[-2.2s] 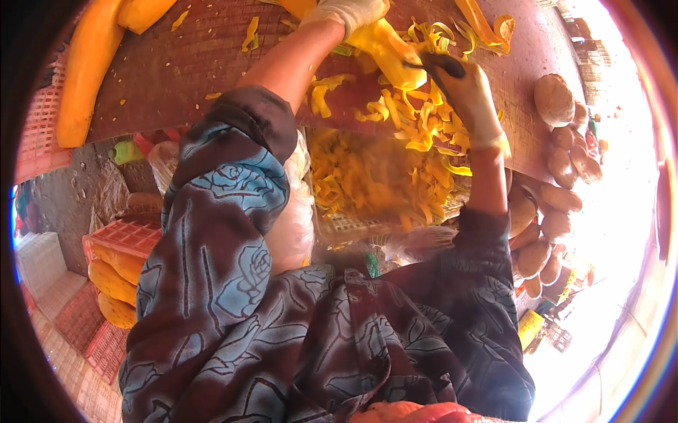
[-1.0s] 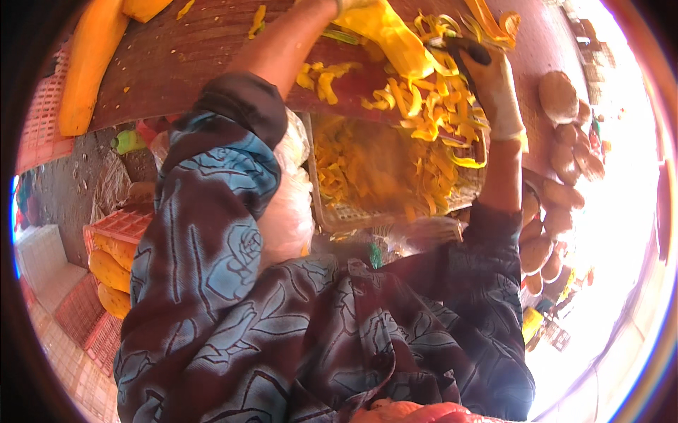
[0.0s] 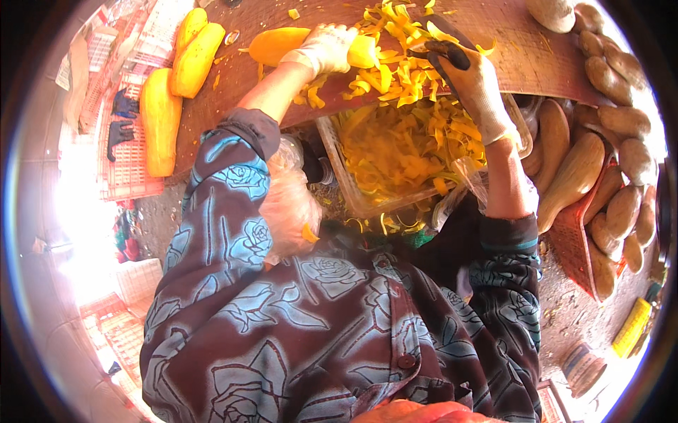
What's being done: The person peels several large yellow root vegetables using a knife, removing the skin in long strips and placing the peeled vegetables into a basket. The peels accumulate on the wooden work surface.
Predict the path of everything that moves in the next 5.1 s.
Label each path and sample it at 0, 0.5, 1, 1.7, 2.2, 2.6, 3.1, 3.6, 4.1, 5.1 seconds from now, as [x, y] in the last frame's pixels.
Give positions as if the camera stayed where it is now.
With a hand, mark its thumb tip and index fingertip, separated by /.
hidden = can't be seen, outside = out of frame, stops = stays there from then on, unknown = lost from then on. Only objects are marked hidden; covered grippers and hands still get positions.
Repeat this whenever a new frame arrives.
peeled yellow squash: [312, 49] [241, 36] [241, 114] [264, 144] [165, 243] [152, 351] [223, 301] [223, 298] [231, 289] [231, 289]
black-handled peeler: [436, 51] [456, 57] [452, 52] [408, 186] hidden hidden hidden hidden [561, 221] [493, 276]
left hand: [344, 62]/[353, 34] [247, 13]/[226, 0] [164, 101]/[168, 67] [203, 119]/[204, 100] [118, 223]/[112, 190] [140, 299]/[134, 290] [218, 283]/[210, 296] [210, 277]/[197, 289] [208, 250]/[194, 256] [482, 187]/[493, 142]
right hand: [435, 55]/[431, 46] [455, 61]/[452, 53] [451, 60]/[448, 44] [407, 196]/[404, 175] [429, 169]/[424, 155] [441, 178]/[438, 167] [431, 176]/[427, 167] [437, 185]/[434, 177] [546, 248]/[547, 222] [488, 275]/[481, 280]

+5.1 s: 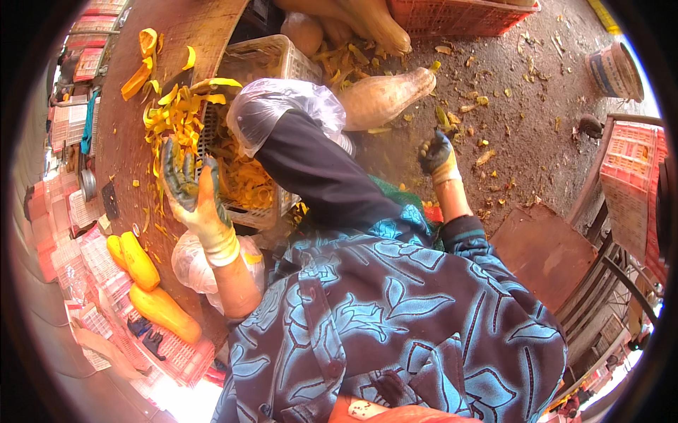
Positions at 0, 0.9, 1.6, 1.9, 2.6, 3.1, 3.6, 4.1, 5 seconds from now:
large tan unpeeled squash: [383, 98] [386, 104] [410, 104] [422, 93] [397, 88] [148, 194] [166, 201] [160, 204] [161, 209]
black-handled peeler: [442, 127] [438, 74] [507, 135] [521, 139] [558, 153] [158, 52] [137, 105] [191, 42] [196, 49]
cleaver with wooden handle: [180, 82] [180, 82] [180, 82] [180, 82] [180, 82] [180, 82] [180, 82] [180, 82] [155, 109]
left hand: [197, 160]/[167, 143] [344, 91]/[341, 100] [333, 84]/[348, 79] [351, 65]/[354, 55] [283, 24]/[306, 18] [150, 235]/[145, 218] [153, 251]/[153, 251] [168, 170]/[158, 174] [176, 166]/[166, 166]
right hand: [437, 131]/[438, 142] [433, 76]/[428, 75] [498, 130]/[493, 120] [531, 154]/[525, 138] [536, 133]/[540, 123] [173, 58]/[168, 59] [151, 99]/[145, 114] [201, 45]/[207, 32] [173, 114]/[174, 101]

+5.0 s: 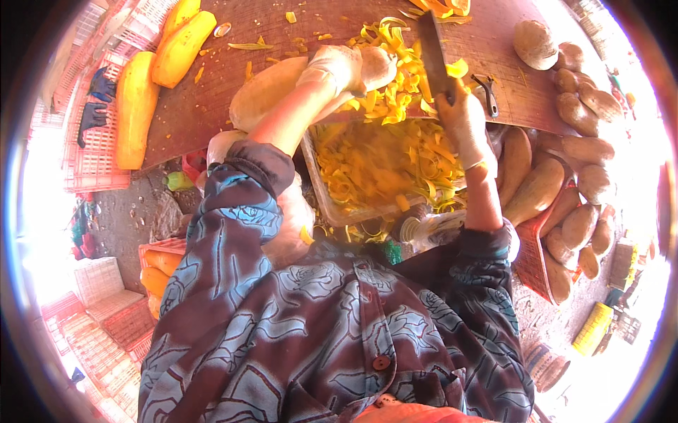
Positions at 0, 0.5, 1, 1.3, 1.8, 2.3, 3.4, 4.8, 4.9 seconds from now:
large tan unpeeled squash: [302, 87] [305, 87] [306, 87] [306, 86] [304, 87] [302, 85] [314, 73] [345, 75] [345, 74]
cleaver with wooden handle: [434, 61] [407, 76] [406, 76] [401, 60] [392, 60] [481, 93] [445, 94] [397, 80] [396, 80]
left hand: [360, 93]/[348, 70] [365, 88]/[358, 70] [369, 85]/[364, 70] [363, 87]/[360, 73] [360, 85]/[356, 72] [351, 84]/[341, 64] [340, 53]/[332, 17] [351, 83]/[349, 35] [352, 82]/[349, 35]
right hand: [436, 93]/[444, 87] [415, 108]/[429, 104] [415, 120]/[424, 110] [422, 106]/[426, 99] [400, 93]/[403, 89] [472, 104]/[470, 101] [444, 117]/[441, 110] [395, 150]/[413, 122] [396, 151]/[413, 121]

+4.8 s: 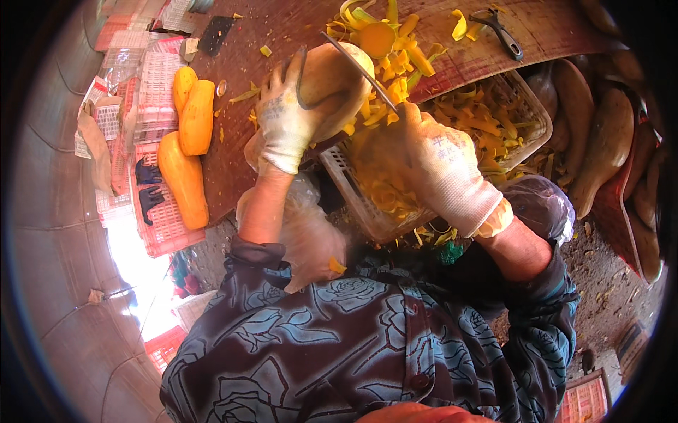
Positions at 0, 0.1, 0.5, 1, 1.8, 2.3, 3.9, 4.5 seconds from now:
large tan unpeeled squash: [323, 93] [322, 92] [324, 92] [313, 104] [302, 113] [308, 97] [321, 96] [319, 97]
cleaver with wooden handle: [366, 76] [365, 76] [364, 76] [375, 79] [393, 62] [430, 33] [398, 77] [392, 76]
left hand: [335, 96]/[301, 54] [336, 95]/[301, 53] [340, 94]/[301, 50] [344, 84]/[309, 47] [355, 72]/[314, 43] [314, 64]/[292, 44] [330, 106]/[289, 66] [332, 109]/[289, 69]
right hand: [400, 156]/[410, 114] [402, 157]/[410, 112] [409, 155]/[411, 109] [410, 132]/[422, 105] [401, 86]/[409, 82] [448, 63]/[449, 55] [454, 132]/[441, 110] [457, 111]/[440, 84]

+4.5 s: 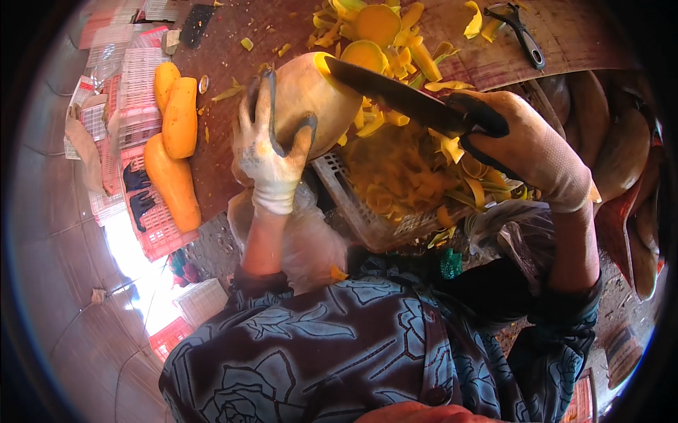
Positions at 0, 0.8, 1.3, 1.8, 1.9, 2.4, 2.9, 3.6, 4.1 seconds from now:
large tan unpeeled squash: [305, 108] [305, 112] [298, 112] [296, 121] [295, 122] [299, 117] [292, 78] [288, 98] [289, 91]
cleaver with wooden handle: [394, 95] [440, 39] stops
left hand: [322, 121]/[268, 75] [327, 129]/[271, 85] [323, 124]/[273, 79] [322, 154]/[274, 100] [318, 157]/[271, 98] [306, 135]/[270, 85] [283, 36]/[263, 35] [283, 90]/[249, 74] [422, 233]/[421, 211]
right hand: [469, 135]/[451, 97] [372, 93]/[355, 75] [358, 100]/[340, 82] [359, 143]/[364, 147] [363, 148]/[363, 149] [412, 138]/[396, 110] [350, 131]/[342, 130] [333, 114]/[320, 78] [421, 161]/[419, 147]

